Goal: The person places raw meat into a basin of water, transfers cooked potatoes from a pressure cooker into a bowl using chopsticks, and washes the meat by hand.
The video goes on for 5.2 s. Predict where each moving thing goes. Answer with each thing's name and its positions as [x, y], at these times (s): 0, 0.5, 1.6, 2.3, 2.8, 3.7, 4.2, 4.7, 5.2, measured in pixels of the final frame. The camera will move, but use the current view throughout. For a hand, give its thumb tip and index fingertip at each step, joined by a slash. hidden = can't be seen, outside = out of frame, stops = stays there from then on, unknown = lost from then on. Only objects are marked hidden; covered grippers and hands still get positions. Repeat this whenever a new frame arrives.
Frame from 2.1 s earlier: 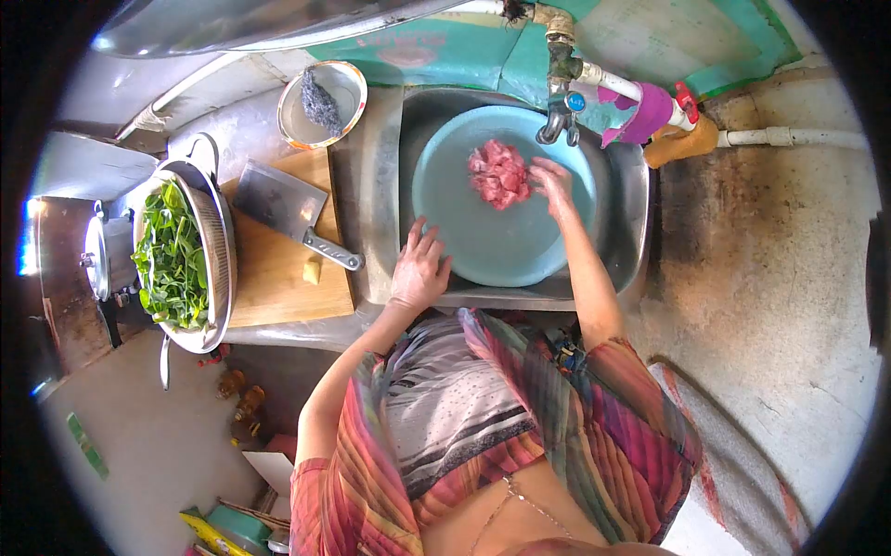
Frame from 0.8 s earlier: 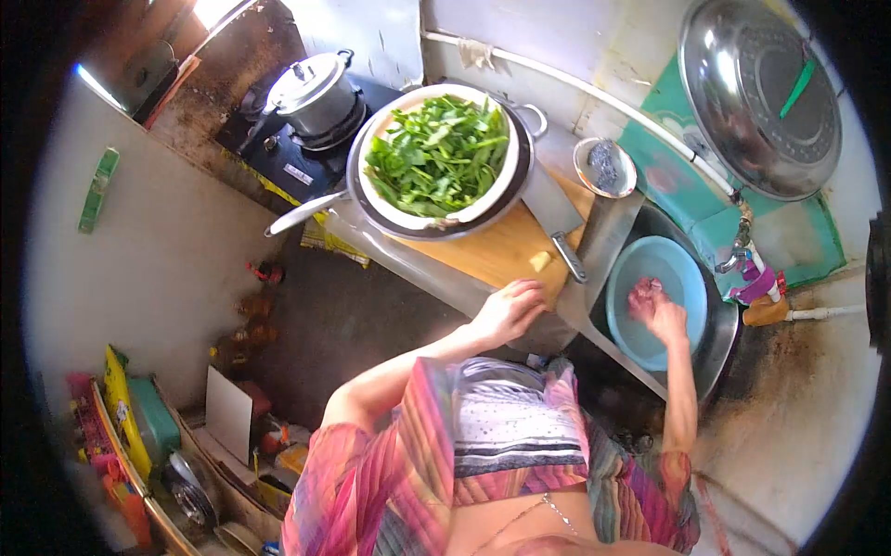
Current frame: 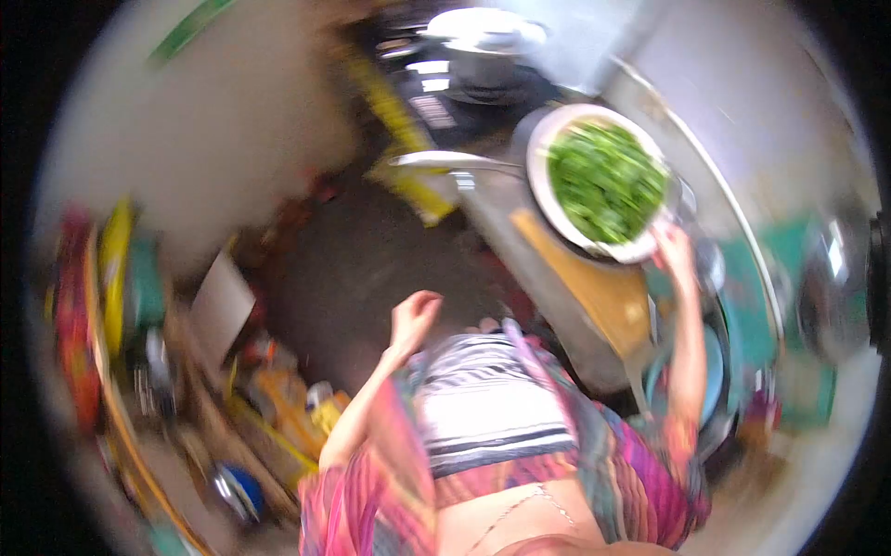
white colander of leafy greens: [601, 182] [587, 177] [636, 222] [623, 205] [648, 227] [683, 396] [683, 405] stops
long-handled metal wok: [592, 188] [592, 188] [592, 188] [592, 188] [550, 194] [578, 179] [618, 247] [634, 274] [664, 278]
left hand: [434, 303]/[436, 298] [403, 341]/[403, 337] [332, 370]/[338, 368] [428, 331]/[435, 324] [478, 165]/[465, 150] [515, 200]/[502, 197] [559, 285]/[546, 289] [595, 295]/[590, 312] [638, 299]/[632, 296]
right hand: [653, 227]/[654, 233] [637, 203]/[635, 195] [662, 288]/[663, 290] [658, 281]/[656, 279] [670, 311]/[668, 310] [649, 443]/[653, 443] [659, 444]/[658, 444] stops

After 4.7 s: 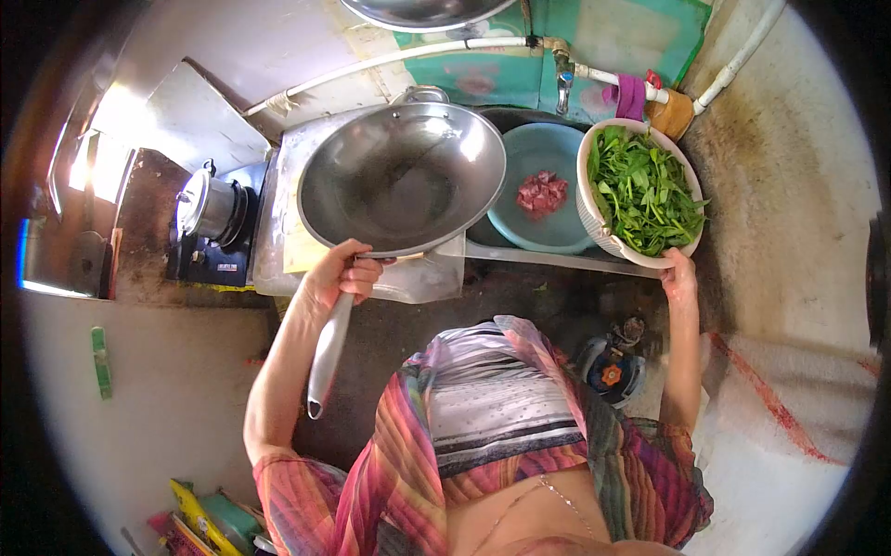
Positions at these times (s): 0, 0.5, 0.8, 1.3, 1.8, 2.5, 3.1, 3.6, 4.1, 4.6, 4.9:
white colander of leafy greens: [642, 192] [647, 192] [642, 191] [640, 190] [639, 191] [556, 207] [302, 346] outside outside outside [215, 538]
long-handled metal wok: [402, 179] [443, 139] [473, 127] [511, 122] [509, 131] [341, 269] [265, 543] hidden outside outside [224, 535]
left hand: [366, 246]/[385, 259] [401, 196]/[388, 204] [419, 191]/[404, 194] [444, 184]/[403, 161] [436, 197]/[394, 180] [371, 309]/[385, 325] [401, 465]/[432, 463] outside outside [288, 555]/outside [296, 539]/[310, 540]
right hand: [669, 246]/[667, 244] [664, 247]/[663, 246] [662, 246]/[662, 243] [662, 245]/[661, 235] [662, 246]/[662, 235] [651, 260]/[637, 236] [495, 183]/[468, 165] [276, 447]/[270, 445] [218, 525]/[226, 507] [251, 462]/[250, 462] [272, 461]/[268, 452]

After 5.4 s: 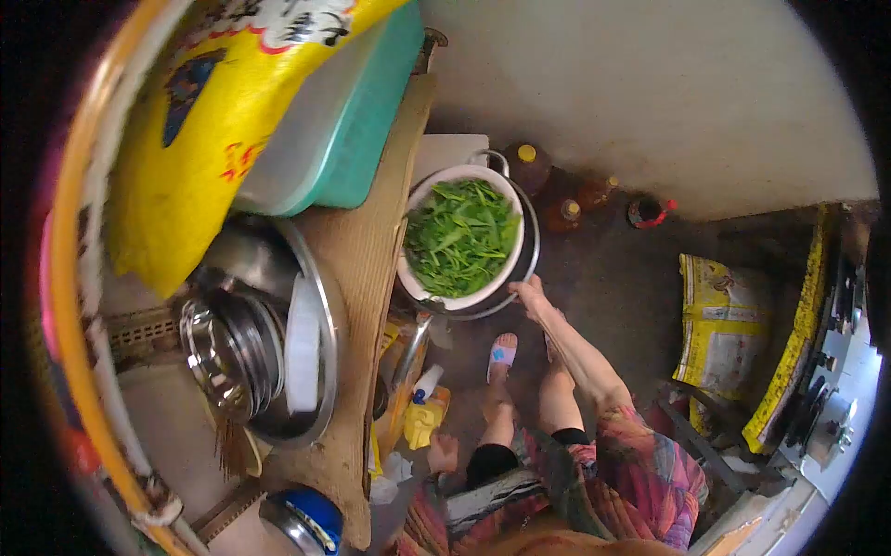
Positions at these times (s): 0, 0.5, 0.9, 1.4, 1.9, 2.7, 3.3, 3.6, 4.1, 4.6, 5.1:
white colander of leafy greens: [461, 236] [415, 199] [415, 214] stops
long-handled metal wok: [468, 243] [423, 200] [422, 215] stops
pressure cooker lid: [839, 426] [839, 426] [839, 426] [839, 426] [839, 426] [839, 426] [815, 385] [824, 419] [721, 546] [724, 545] [731, 542]
left hand: [457, 440]/[442, 427] [455, 434]/[448, 431] [436, 367]/[435, 365] [481, 276]/[481, 277] [798, 327]/[782, 340] [833, 369]/[815, 388] [821, 393]/[819, 383] [820, 392]/[818, 384] [821, 392]/[819, 384] [821, 390]/[815, 386] [789, 373]/[774, 375]
right hand: [508, 285]/[514, 276] [456, 217]/[455, 212] [510, 255]/[509, 253] [700, 468]/[686, 466] [826, 393]/[815, 387] [830, 408]/[822, 406] [807, 417]/[803, 426] [818, 436]/[809, 443] [709, 533]/[704, 538] [704, 541]/[689, 551] [582, 415]/[577, 407]

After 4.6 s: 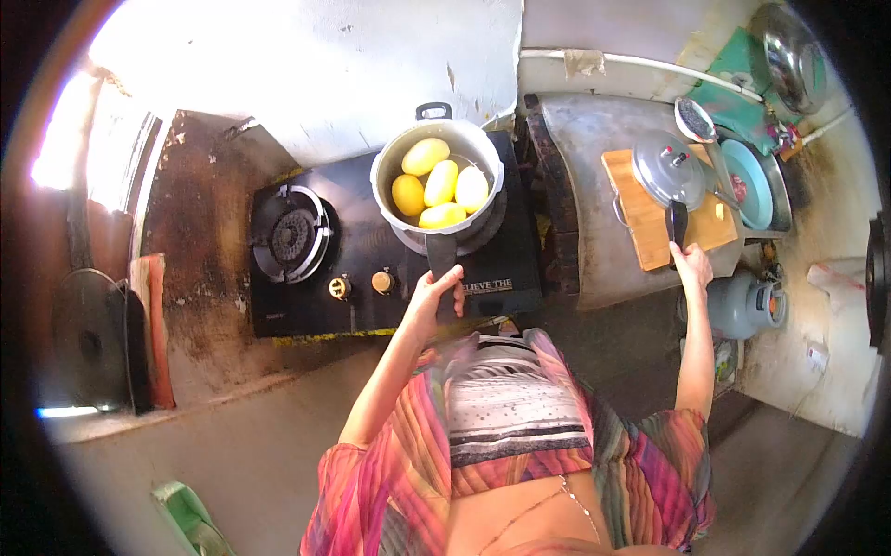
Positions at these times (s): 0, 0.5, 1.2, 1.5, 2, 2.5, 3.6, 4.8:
left hand: [458, 267]/[460, 279] [466, 314]/[476, 325] [570, 332]/[560, 335] [607, 421]/[598, 419] [603, 535]/[599, 531] outside outside outside
right hand: [676, 246]/[688, 254] [579, 449]/[575, 451] [530, 476]/[530, 474] [522, 541]/[523, 538] outside outside outside outside

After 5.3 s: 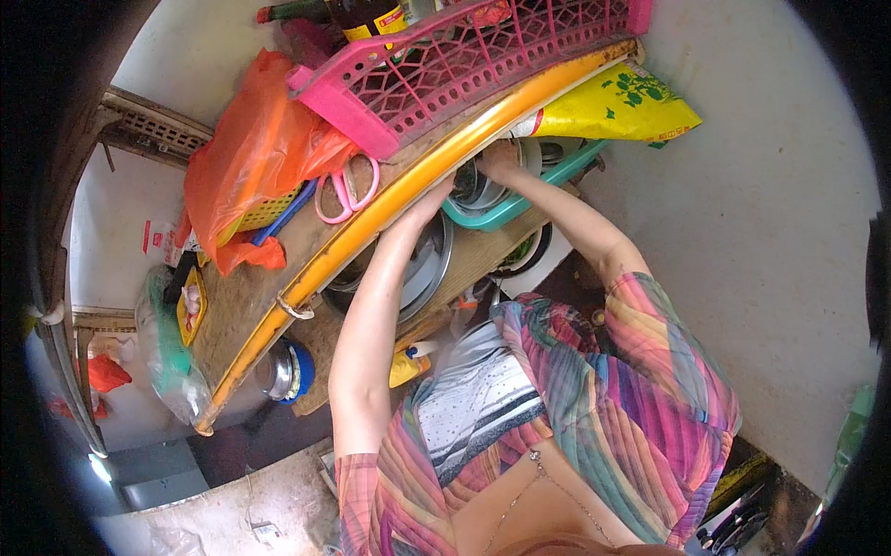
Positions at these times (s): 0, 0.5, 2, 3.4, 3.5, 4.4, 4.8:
stainless steel bowl: [480, 181] [481, 179] [434, 329] outside outside outside outside
translucent dish box lid: [480, 147] [481, 147] [470, 187] stops
yellow printed sack: [585, 110] [585, 110] [487, 151] stops
left hand: [458, 159]/[450, 141] [455, 160]/[445, 143] [405, 286]/[393, 269] outside outside/[694, 552] [720, 542]/[716, 535] [715, 548]/[711, 543]
right hand: [478, 160]/[479, 136] [476, 149]/[476, 129] [459, 268]/[434, 251] outside outside outside outside

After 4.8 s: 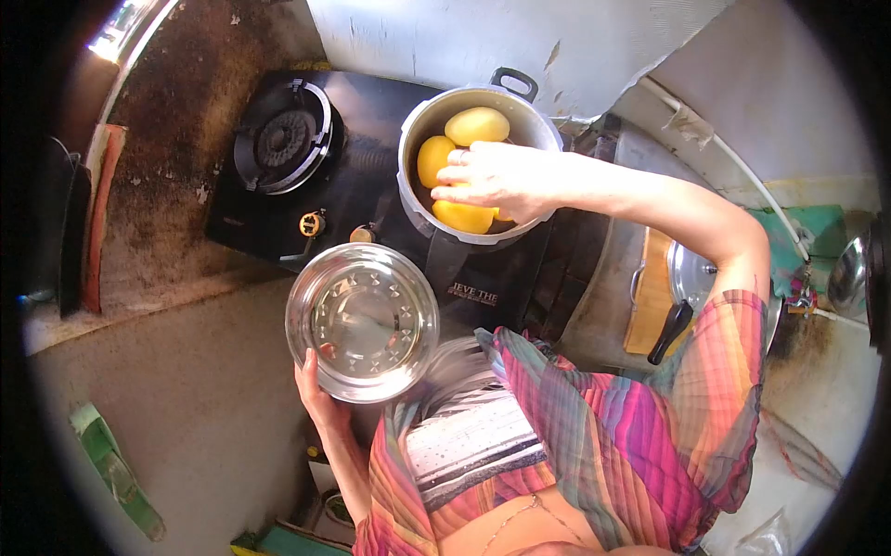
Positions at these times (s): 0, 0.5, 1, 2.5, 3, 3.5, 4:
stainless steel bowl: [362, 322] [384, 303] [523, 391] [538, 532] [527, 475] [409, 381] [367, 331]
pair of wooden chopsticks: hidden hidden hidden hidden outside [635, 381] [642, 220]
left hand: [306, 353]/[316, 338] [312, 305]/[324, 287] [499, 389]/[510, 359] [529, 534]/[536, 522] [500, 474]/[509, 453] [356, 396]/[356, 357] [323, 374]/[323, 352]
right hand: [499, 202]/[443, 192] [654, 272]/[660, 251] [529, 496]/[539, 493] outside outside [685, 440]/[669, 415] [660, 207]/[643, 198]

